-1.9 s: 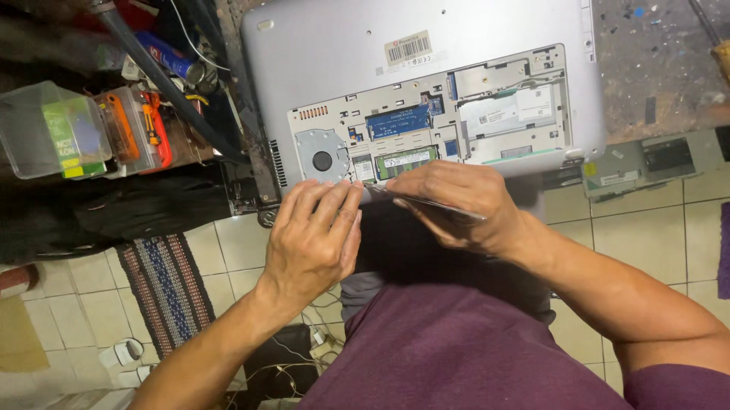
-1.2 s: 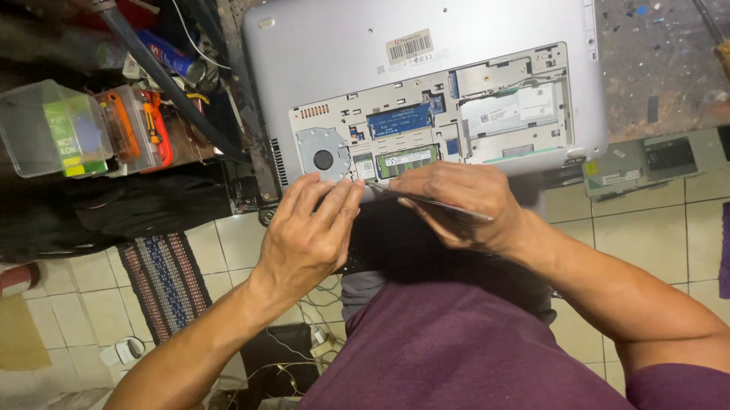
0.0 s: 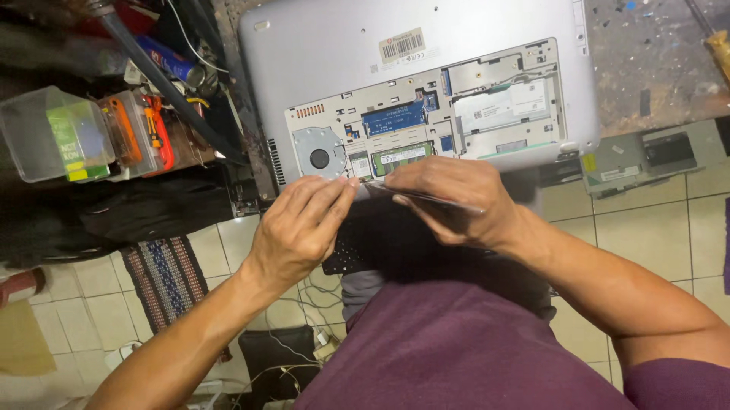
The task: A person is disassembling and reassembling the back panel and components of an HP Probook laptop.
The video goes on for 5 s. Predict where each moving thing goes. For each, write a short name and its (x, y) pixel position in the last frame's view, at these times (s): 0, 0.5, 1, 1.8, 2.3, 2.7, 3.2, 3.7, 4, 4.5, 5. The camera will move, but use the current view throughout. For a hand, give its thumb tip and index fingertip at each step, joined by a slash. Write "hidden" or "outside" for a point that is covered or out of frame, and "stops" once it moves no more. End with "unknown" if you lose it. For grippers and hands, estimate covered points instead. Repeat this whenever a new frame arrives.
red-handled metal tweezers: (427, 197) (427, 202) (428, 203) (429, 202) (431, 199) (431, 198) (429, 191) (618, 171) outside outside outside
left hand: (343, 208)/(356, 186) (342, 209)/(355, 186) (344, 204)/(356, 187) (346, 202)/(357, 186) (349, 201)/(357, 187) (355, 204)/(359, 191) (346, 212)/(338, 183) (345, 198)/(356, 183) (345, 201)/(359, 181) (381, 209)/(376, 184) (347, 221)/(348, 211)
right hand: (395, 195)/(386, 195) (395, 197)/(387, 198) (394, 198)/(388, 199) (395, 196)/(389, 197) (401, 196)/(394, 195) (399, 197)/(394, 198) (395, 194)/(392, 189) (557, 156)/(558, 140) outside outside (638, 178)/(651, 169)

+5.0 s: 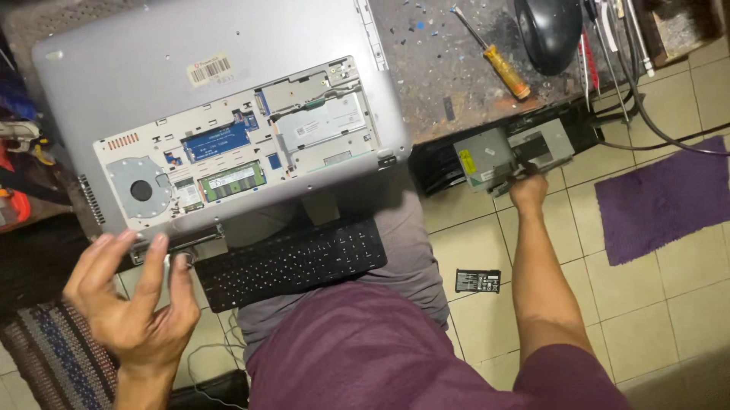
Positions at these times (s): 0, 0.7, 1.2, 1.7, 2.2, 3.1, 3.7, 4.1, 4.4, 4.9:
silver HP laptop: (219, 105) (219, 105) (216, 99) (224, 126) (233, 155) (239, 155) (241, 153) (247, 152) (237, 150) (234, 138)
optical drive with yellow label: (485, 158) (480, 157) (492, 182) (484, 129) (419, 99) (369, 98) (315, 98) hidden hidden hidden
long black-handled screwdriver: (610, 57) (610, 57) (610, 57) (610, 57) (610, 57) (610, 57) (610, 57) (610, 57) (610, 57) (586, 21)
left hand: (173, 248)/(160, 237) (168, 262)/(161, 249) (245, 197)/(267, 210) (247, 210)/(267, 214) (246, 239)/(257, 237) (264, 243)/(257, 223) (263, 236)/(248, 207) (267, 242)/(256, 215) (258, 233)/(261, 218) (260, 217)/(266, 217)
right hand: (508, 172)/(517, 164) (506, 166)/(510, 158) (535, 192)/(540, 174) (571, 157)/(575, 125) (491, 142)/(519, 114) (438, 149)/(452, 121) (366, 163)/(378, 121) (373, 167)/(380, 117) (446, 99)/(454, 56) (604, 43)/(608, 18)

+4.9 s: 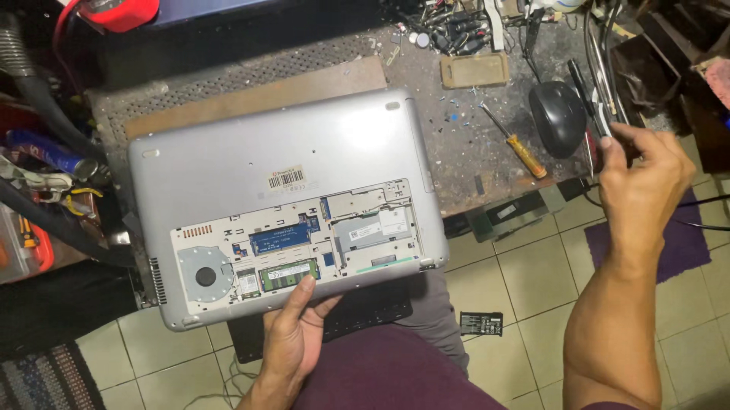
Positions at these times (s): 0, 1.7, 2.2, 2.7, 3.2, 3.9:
silver HP laptop: (285, 207) (279, 193) stops
long black-handled screwdriver: (595, 123) hidden (591, 165) (610, 145) (602, 140) (550, 152)
left hand: (310, 282)/(315, 282) (348, 245)/(343, 174) (356, 240)/(360, 171) (355, 238)/(363, 172) (357, 234)/(361, 172) (410, 198)/(414, 180)

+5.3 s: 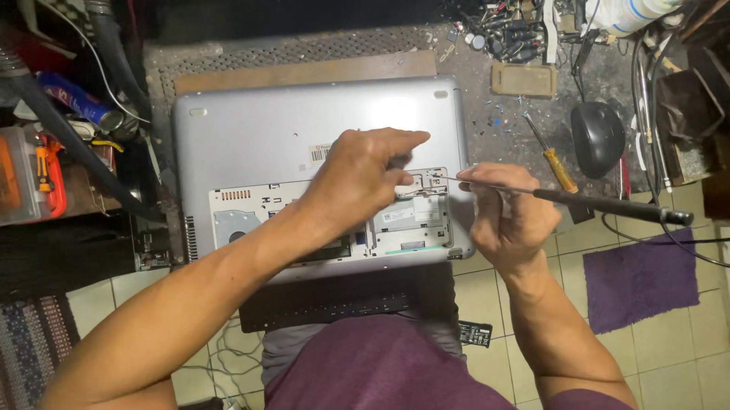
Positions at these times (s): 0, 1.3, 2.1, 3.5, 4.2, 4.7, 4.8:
silver HP laptop: (322, 177) (322, 177) (322, 177) (322, 177) (322, 177) (318, 195) (317, 193)
long black-handled screwdriver: (559, 197) (505, 141) (503, 150) hidden (619, 146) (629, 154) (629, 154)
left hand: (411, 182)/(426, 143) (483, 180)/(488, 167) (299, 142)/(308, 116) (208, 216)/(209, 204) (200, 222)/(189, 193) (192, 214)/(167, 173) (193, 211)/(162, 169)
right hand: (478, 175)/(477, 182) (509, 140)/(528, 110) (537, 154)/(517, 116) unknown

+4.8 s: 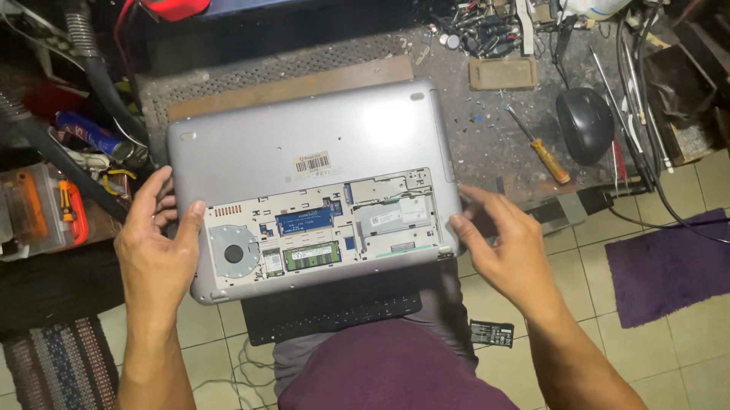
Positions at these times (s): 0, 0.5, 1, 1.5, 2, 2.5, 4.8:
silver HP laptop: (311, 186) (317, 186) (315, 173) (302, 171) (307, 166) stops
left hand: (198, 207)/(169, 170) (199, 202)/(167, 160) (196, 198)/(159, 159) (188, 189)/(159, 157) (197, 205)/(171, 170) (202, 220)/(166, 187) (214, 230)/(178, 188)
right hand: (458, 221)/(460, 191) (453, 223)/(456, 196) (447, 191)/(442, 178) (430, 176)/(454, 145) (482, 256)/(474, 247) (523, 217)/(534, 229) (530, 233)/(529, 227)

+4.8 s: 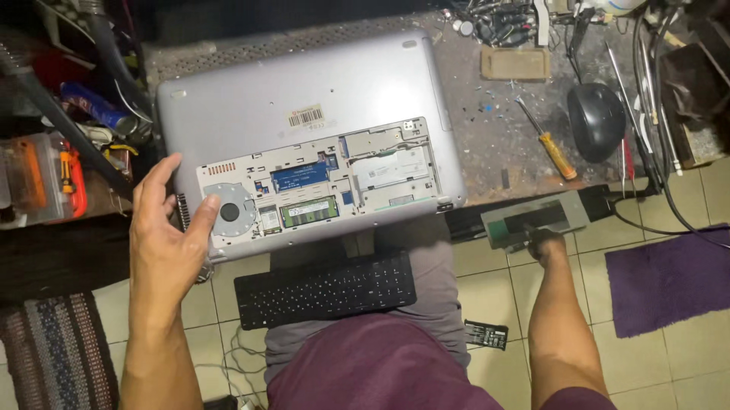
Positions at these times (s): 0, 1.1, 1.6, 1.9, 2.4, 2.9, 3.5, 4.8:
small silver part with white label: hidden (550, 242) (649, 87) (664, 105) (524, 239) hidden hidden hidden
silver vented back cover panel: (534, 219) (534, 219) (534, 219) (534, 219) (534, 219) (534, 219) (541, 221) (619, 289)
left hand: (211, 199)/(177, 154) (217, 193)/(178, 150) (224, 197)/(178, 155) (220, 212)/(175, 168) (214, 216)/(184, 176) (193, 235)/(152, 198) (196, 236)/(155, 201) (184, 185)/(165, 151)
right hand: (529, 233)/(528, 227) (564, 231)/(560, 228) (670, 94)/(674, 82) (681, 83)/(680, 97) (534, 249)/(532, 241) (509, 188)/(508, 183) (508, 187)/(513, 188) (633, 317)/(631, 310)

